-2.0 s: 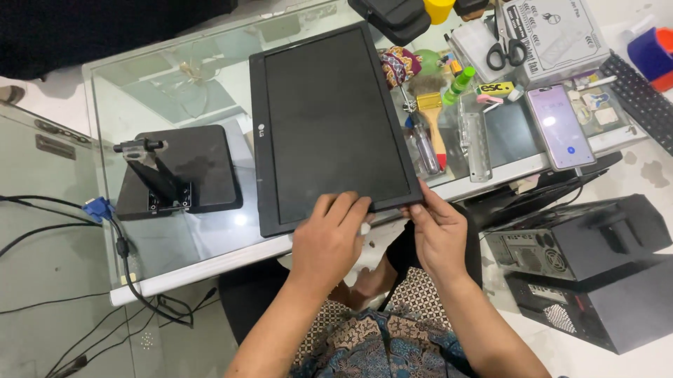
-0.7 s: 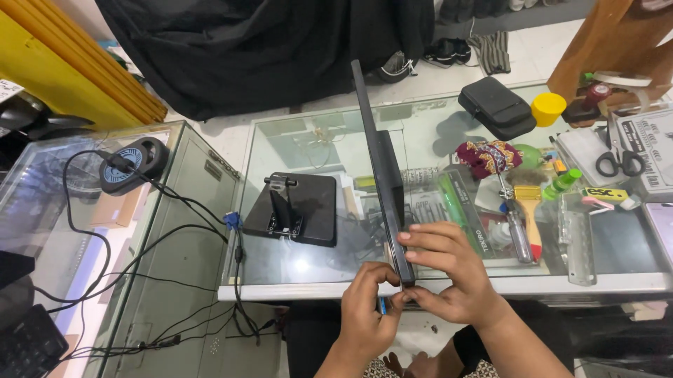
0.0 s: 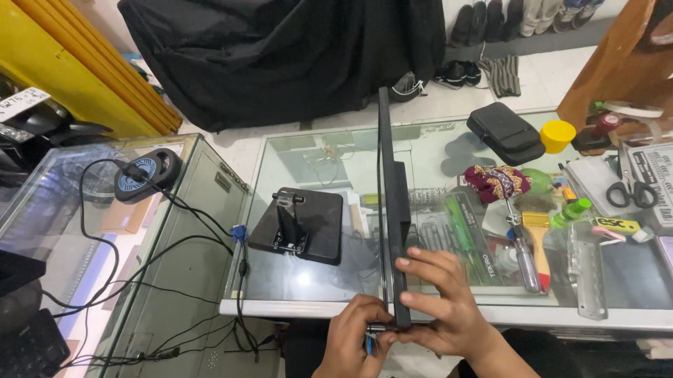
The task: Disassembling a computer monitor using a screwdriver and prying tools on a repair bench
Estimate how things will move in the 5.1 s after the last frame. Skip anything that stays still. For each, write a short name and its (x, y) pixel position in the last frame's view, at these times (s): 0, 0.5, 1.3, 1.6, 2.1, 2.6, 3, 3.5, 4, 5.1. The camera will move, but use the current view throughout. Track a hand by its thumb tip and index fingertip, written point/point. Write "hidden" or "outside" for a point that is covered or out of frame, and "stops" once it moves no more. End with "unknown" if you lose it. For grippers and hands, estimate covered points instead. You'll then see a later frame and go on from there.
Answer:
black LG monitor: (393, 208) (387, 208) (415, 249) (420, 255) (424, 252) (426, 253) (438, 247) (457, 248) (464, 254) (435, 253)
flat metal pry tool with blue and yellow stripes: (369, 341) (375, 342) hidden hidden hidden (267, 307) hidden hidden hidden hidden
left hand: (389, 335)/(387, 321) (388, 327)/(374, 281) (296, 284)/(298, 257) (295, 261)/(291, 232) (295, 255)/(293, 226) (261, 293)/(270, 292) (414, 234)/(408, 235) (442, 214)/(435, 225) (452, 219)/(443, 237) (313, 216)/(319, 213)
right hand: (403, 340)/(404, 300) (406, 344)/(390, 297) (521, 216)/(540, 190) (529, 250)/(552, 235) (463, 239)/(474, 222) (469, 245)/(479, 241) (474, 244)/(475, 238) (478, 241)/(479, 233) (472, 239)/(474, 232) (469, 231)/(466, 227)

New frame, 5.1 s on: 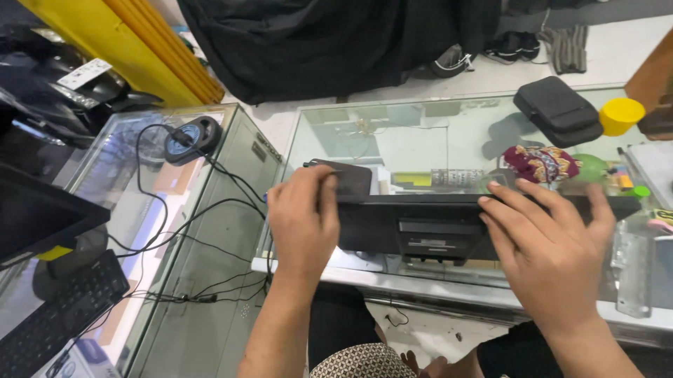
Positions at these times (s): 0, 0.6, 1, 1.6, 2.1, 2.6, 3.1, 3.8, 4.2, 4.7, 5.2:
black LG monitor: (447, 226) (458, 221) (472, 224) (465, 223) (475, 222) (480, 229) (468, 222) (486, 229) (482, 228) (460, 230) (460, 223)
left hand: (330, 181)/(336, 178) (422, 177)/(428, 201) (455, 193)/(447, 200) (441, 184)/(437, 202) (420, 184)/(428, 213) (431, 187)/(425, 220) (445, 190)/(427, 213) (462, 197)/(446, 216) (451, 193)/(448, 209) (461, 197)/(422, 177) (417, 201)/(454, 203)
right hand: (487, 207)/(484, 203) (487, 210)/(483, 206) (492, 209)/(487, 204) (488, 203)/(486, 194) outside (569, 276)/(591, 255) (485, 225)/(498, 215) (502, 228)/(500, 214) (507, 227)/(499, 208) (514, 232)/(489, 208) (508, 226)/(481, 203)

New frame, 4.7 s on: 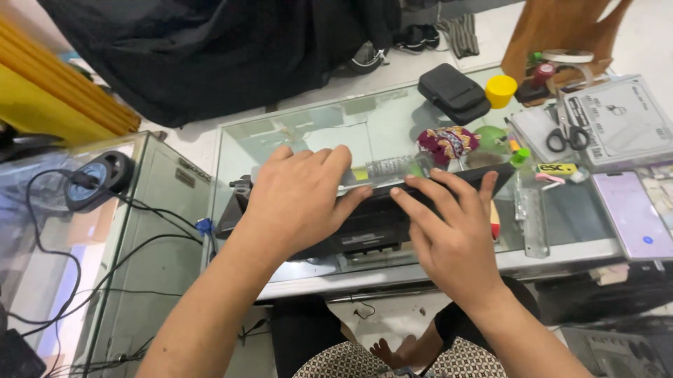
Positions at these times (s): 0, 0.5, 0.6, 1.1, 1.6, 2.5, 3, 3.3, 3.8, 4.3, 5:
screwdriver with magnets on its shaft: hidden hidden hidden hidden hidden (491, 222) (464, 162) (459, 160) (454, 153) (451, 151) (491, 191)
maroon patterned cloth pouch: (448, 143) (448, 143) (448, 143) (448, 143) (448, 143) (448, 143) (448, 143) (448, 143) (435, 132) (433, 130) (425, 130)
left hand: (369, 188)/(331, 176) (328, 199)/(360, 195) (333, 203)/(367, 190) (346, 202)/(373, 191) (351, 202)/(371, 193) (358, 194)/(371, 189) (356, 194)/(370, 190) (355, 195)/(370, 191) (355, 194)/(369, 189) stops
right hand: (419, 210)/(393, 193) (413, 206)/(385, 190) (411, 212)/(386, 188) (511, 212)/(509, 204) (486, 193)/(486, 196) (487, 202)/(480, 210) (472, 189)/(475, 198) (469, 186)/(474, 191) (458, 174)/(463, 174) (459, 164)/(465, 157) (481, 171)/(479, 180)

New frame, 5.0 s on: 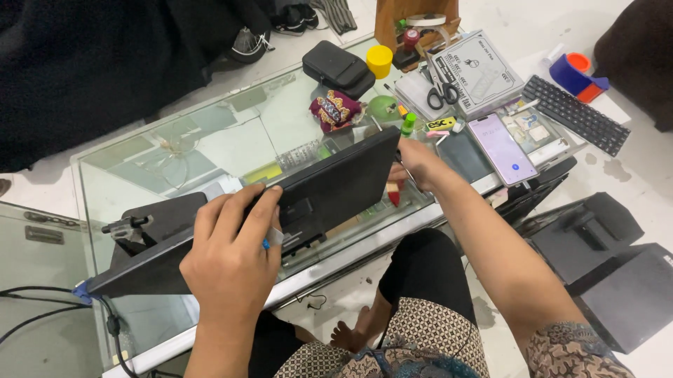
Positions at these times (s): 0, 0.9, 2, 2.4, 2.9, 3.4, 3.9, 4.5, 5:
black LG monitor: (286, 213) (280, 220) (282, 219) (285, 221) (282, 214) (282, 219) (265, 227) stops
screwdriver with magnets on its shaft: (400, 158) (350, 108) (331, 88) (258, 101) (315, 131) (305, 126) (350, 180) (344, 218) (362, 227)
left hand: (259, 200)/(278, 190) (239, 230)/(269, 193) (232, 226)/(268, 195) (239, 229)/(270, 201) (248, 204)/(266, 188) (246, 212)/(270, 196) (252, 210)/(267, 199) (248, 212)/(263, 196) (266, 220)/(264, 198)
right hand: (386, 140)/(387, 149) (329, 128)/(346, 117) (322, 115)/(312, 99) (261, 130)/(251, 118) (299, 160)/(293, 146) (288, 165)/(279, 138) (309, 193)/(317, 173) (297, 216)/(299, 208) (311, 215)/(315, 193)

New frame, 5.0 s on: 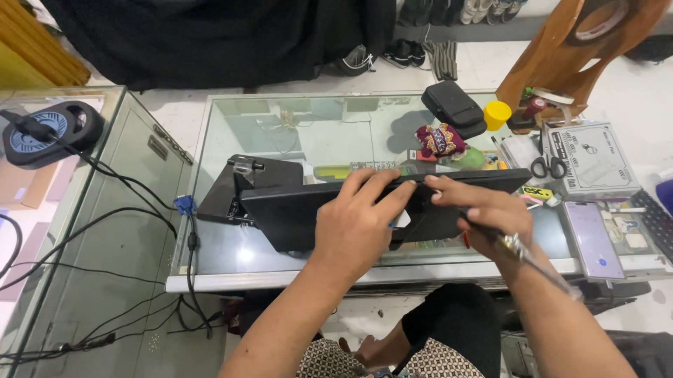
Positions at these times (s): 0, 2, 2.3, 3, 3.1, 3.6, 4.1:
black LG monitor: (397, 210) (364, 226) (382, 220) (422, 203) (421, 203) (425, 202) (414, 207)
flat metal pry tool with blue and yellow stripes: (401, 219) hidden (320, 212) (373, 238) (374, 235) (388, 233) (352, 176)
screwdriver with magnets on its shaft: (503, 239) hidden hidden (501, 144) (500, 144) stops
left hand: (388, 205)/(408, 185) (328, 226)/(342, 176) (366, 297)/(334, 183) (362, 221)/(379, 216) (366, 222)/(378, 214) (379, 200)/(385, 206) (361, 190)/(354, 189)

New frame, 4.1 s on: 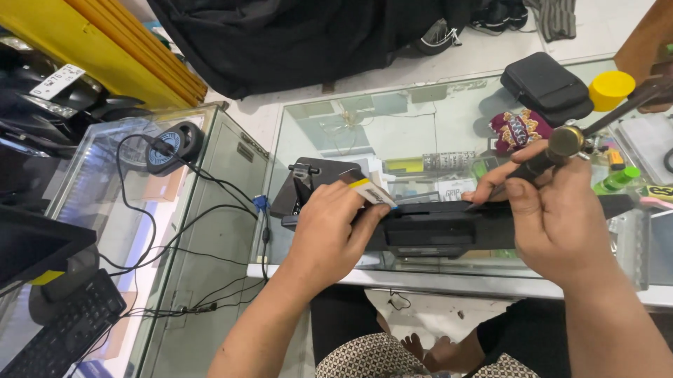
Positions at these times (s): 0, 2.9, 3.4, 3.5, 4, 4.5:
black LG monitor: (442, 228) hidden hidden hidden (431, 221) (408, 219)
flat metal pry tool with blue and yellow stripes: (374, 193) (261, 243) (245, 240) (247, 249) (246, 220) (378, 224)
screwdriver with magnets on its shaft: (551, 153) hidden hidden hidden (531, 177) (553, 131)
left hand: (383, 208)/(377, 206) (272, 233)/(279, 229) (258, 229)/(267, 226) (261, 233)/(270, 229) (260, 221)/(264, 214) (363, 196)/(390, 189)

